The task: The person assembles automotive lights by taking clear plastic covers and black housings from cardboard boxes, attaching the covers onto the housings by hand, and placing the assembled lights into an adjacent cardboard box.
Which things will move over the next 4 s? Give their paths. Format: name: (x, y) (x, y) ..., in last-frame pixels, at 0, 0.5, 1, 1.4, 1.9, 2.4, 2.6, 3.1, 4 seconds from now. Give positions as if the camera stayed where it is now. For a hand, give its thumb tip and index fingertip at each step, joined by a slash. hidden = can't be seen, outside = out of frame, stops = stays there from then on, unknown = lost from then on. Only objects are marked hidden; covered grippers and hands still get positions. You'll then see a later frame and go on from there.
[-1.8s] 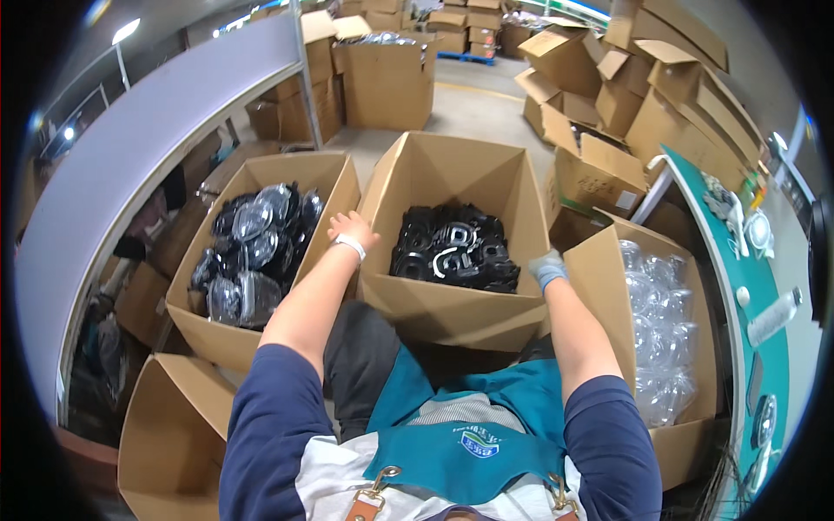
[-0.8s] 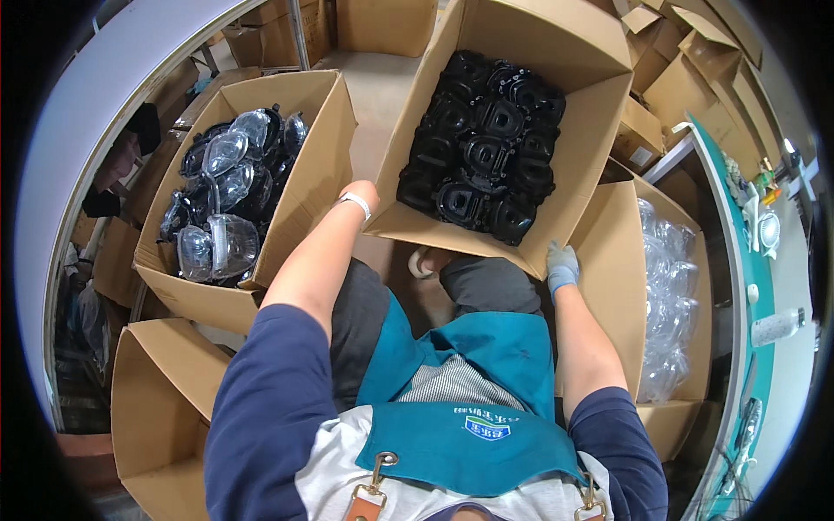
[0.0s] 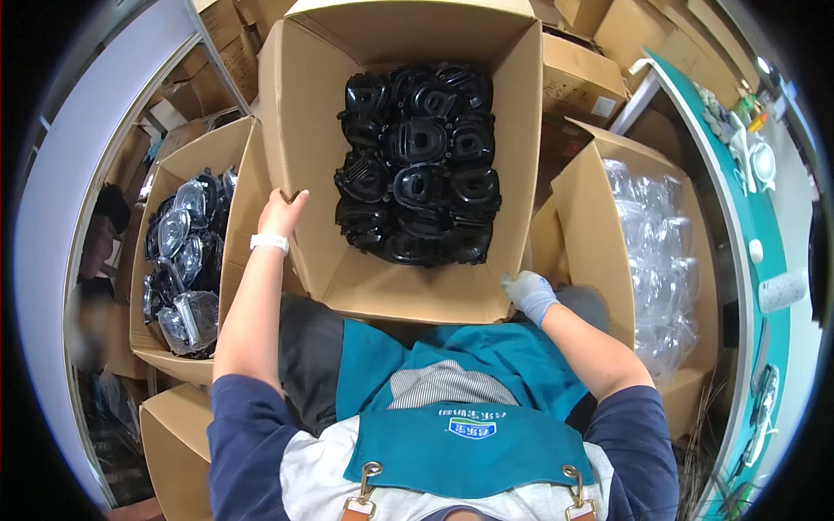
large open cardboard box of black housings: (410, 163) (411, 174) (407, 180) (404, 188) (400, 189) (408, 183) (413, 177) (413, 172) (403, 193)
left hand: (301, 193)/(283, 192) (300, 268)/(297, 260) (304, 285)/(302, 277) (281, 283)/(276, 261) unknown
right hand: (503, 278)/(514, 283) (495, 311)/(509, 311) (537, 229)/(579, 207) (525, 220)/(548, 199) (524, 218)/(551, 198) (526, 218)/(549, 198) (533, 216)/(551, 197) (531, 219)/(551, 197) (526, 265)/(552, 240)

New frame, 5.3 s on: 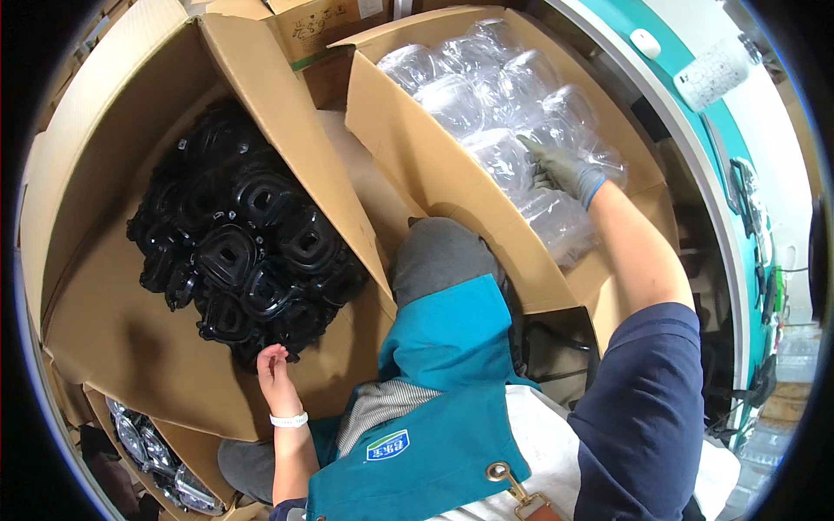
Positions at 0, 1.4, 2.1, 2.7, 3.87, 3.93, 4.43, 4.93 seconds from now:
clear plastic cover: (554, 215) (438, 368) (335, 353) (342, 363) stops
clear plastic cover: hidden hidden hidden (594, 190) (494, 228) (437, 256) (283, 384) (318, 312)
clear plastic cover: hidden hidden hidden hidden (520, 294) (477, 332) (245, 459) (262, 362)
left hand: (279, 357)/(277, 347) (369, 474)/(301, 343) (296, 345)/(325, 324) (314, 351)/(306, 342) unknown
right hand: (524, 143)/(522, 156) (481, 409)/(465, 298) (578, 180)/(611, 160) (601, 184)/(627, 162) (539, 233)/(527, 156) (480, 262)/(464, 185) (324, 373)/(279, 382) (320, 336)/(324, 267)

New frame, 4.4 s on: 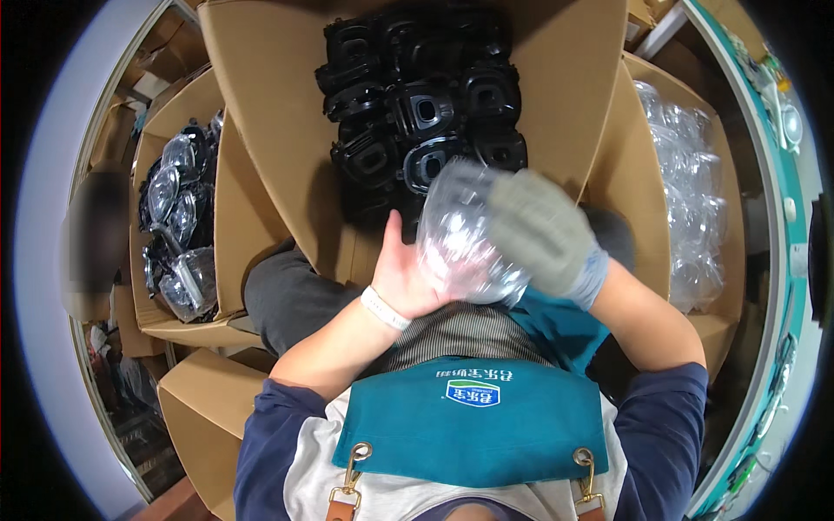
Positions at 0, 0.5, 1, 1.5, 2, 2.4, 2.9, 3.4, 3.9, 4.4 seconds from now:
clear plastic cover: (476, 228) (488, 208) (553, 190) (526, 151) (501, 209) (494, 212) (483, 191) (484, 187) (476, 206) (467, 170)
clear plastic cover: (463, 247) (462, 200) (487, 241) (507, 234) stops
black plastic light housing: (437, 167) (437, 167) (437, 167) (455, 168) (503, 168) (532, 174) (513, 182) (525, 170) (520, 183) (535, 163)
left hand: (405, 210)/(475, 224) (469, 210)/(477, 199) (466, 244)/(459, 233) (418, 168)/(403, 156) (485, 262)/(472, 173) (496, 287)/(489, 171) (481, 211)/(451, 148) (503, 217)/(467, 147) (475, 200)/(467, 150) (379, 156)/(414, 138)
right hand: (512, 246)/(494, 219) (476, 228)/(518, 181) (526, 193)/(577, 140) (552, 127)/(528, 104) (517, 165)/(471, 150) (516, 180)/(464, 162) (491, 205)/(520, 146) (484, 217)/(498, 151) (504, 173)/(470, 149) (468, 211)/(541, 151)

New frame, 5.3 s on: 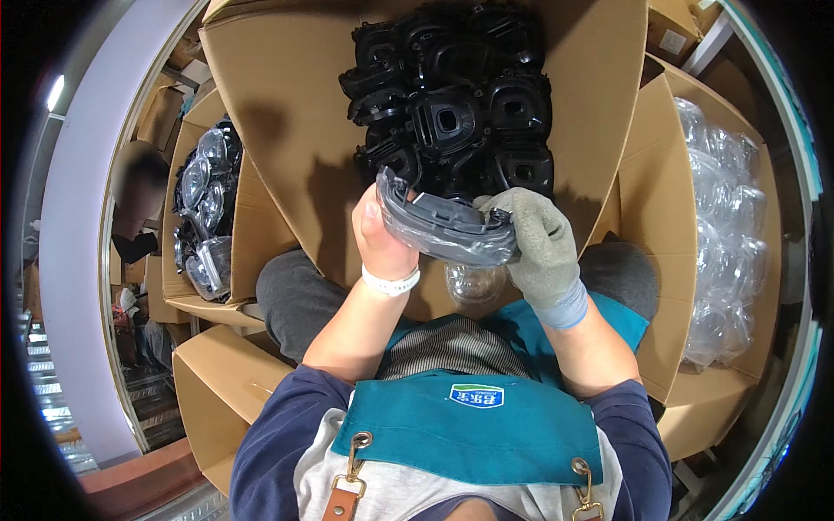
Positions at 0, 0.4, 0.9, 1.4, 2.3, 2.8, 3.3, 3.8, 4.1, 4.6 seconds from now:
clear plastic cover: (446, 231) (455, 237) (317, 223) (248, 214) hidden hidden hidden hidden hidden hidden
clear plastic cover: hidden hidden hidden hidden hidden hidden hidden (501, 255) (500, 226) (548, 160)
black plastic light housing: (450, 215) (454, 220) (328, 206) (251, 219) hidden hidden hidden hidden hidden hidden
left hand: (363, 203)/(399, 197) (362, 210)/(405, 201) (320, 209)/(341, 207) (204, 237)/(220, 206) (152, 493)/(89, 409) (150, 515)/(75, 427) (146, 488)/(105, 428) (137, 466)/(127, 431) (130, 447)/(139, 425) (453, 224)/(439, 211)
right hand: (520, 199)/(490, 208) (450, 271)/(489, 204) (450, 254)/(472, 223) (457, 280)/(497, 236) (460, 268)/(496, 233) (457, 273)/(491, 233) (457, 267)/(491, 235) (465, 256)/(496, 237) (488, 212)/(492, 191) (625, 146)/(572, 106)

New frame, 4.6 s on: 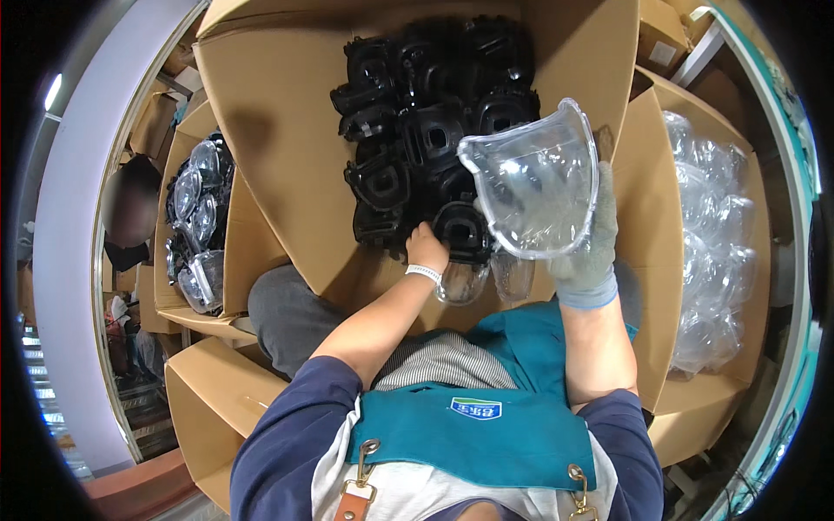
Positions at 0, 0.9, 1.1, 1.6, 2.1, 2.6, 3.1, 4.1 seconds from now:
clear plastic cover: (534, 182) (468, 233) (472, 243) (470, 244) (446, 243) (476, 214) (408, 218) (434, 260)
black plastic light housing: (424, 215) (447, 239) (444, 236) (440, 254) (436, 250) (474, 226) (420, 215) (438, 243)
left hand: (442, 241)/(427, 228) (460, 248)/(411, 172) (479, 250)/(415, 178) (469, 295)/(441, 182) (455, 266)/(441, 180) (446, 245)/(445, 216) (338, 185)/(382, 163) (360, 256)/(392, 221)
right hand: (610, 167)/(559, 128) (480, 241)/(486, 177) (465, 284)/(504, 197) (475, 270)/(492, 191) (473, 242)/(473, 185) (440, 257)/(536, 171) (460, 272)/(462, 239) (499, 245)/(482, 245)

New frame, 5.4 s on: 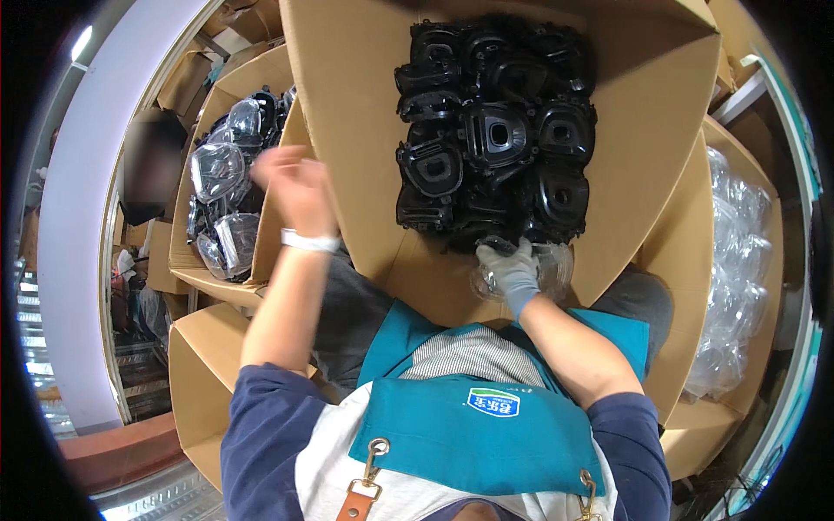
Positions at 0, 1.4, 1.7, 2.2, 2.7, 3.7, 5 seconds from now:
clear plastic cover: (502, 274) (532, 230) (518, 231) (512, 230) (492, 225) (458, 223) (475, 254)
black plastic light housing: (482, 234) (460, 202) (487, 234) (479, 230) (476, 229) (461, 210) (467, 236)
left hand: (314, 158)/(304, 154) (480, 246)/(484, 210) (514, 280)/(507, 227) (503, 257)/(478, 155) (482, 216)/(487, 153) (390, 180)/(438, 165) (385, 214)/(426, 216)
right hand: (482, 250)/(514, 237) (524, 284)/(567, 178) (526, 289)/(549, 177) (496, 294)/(537, 190) (502, 251)/(517, 179) (492, 280)/(501, 243) (515, 252)/(519, 256)

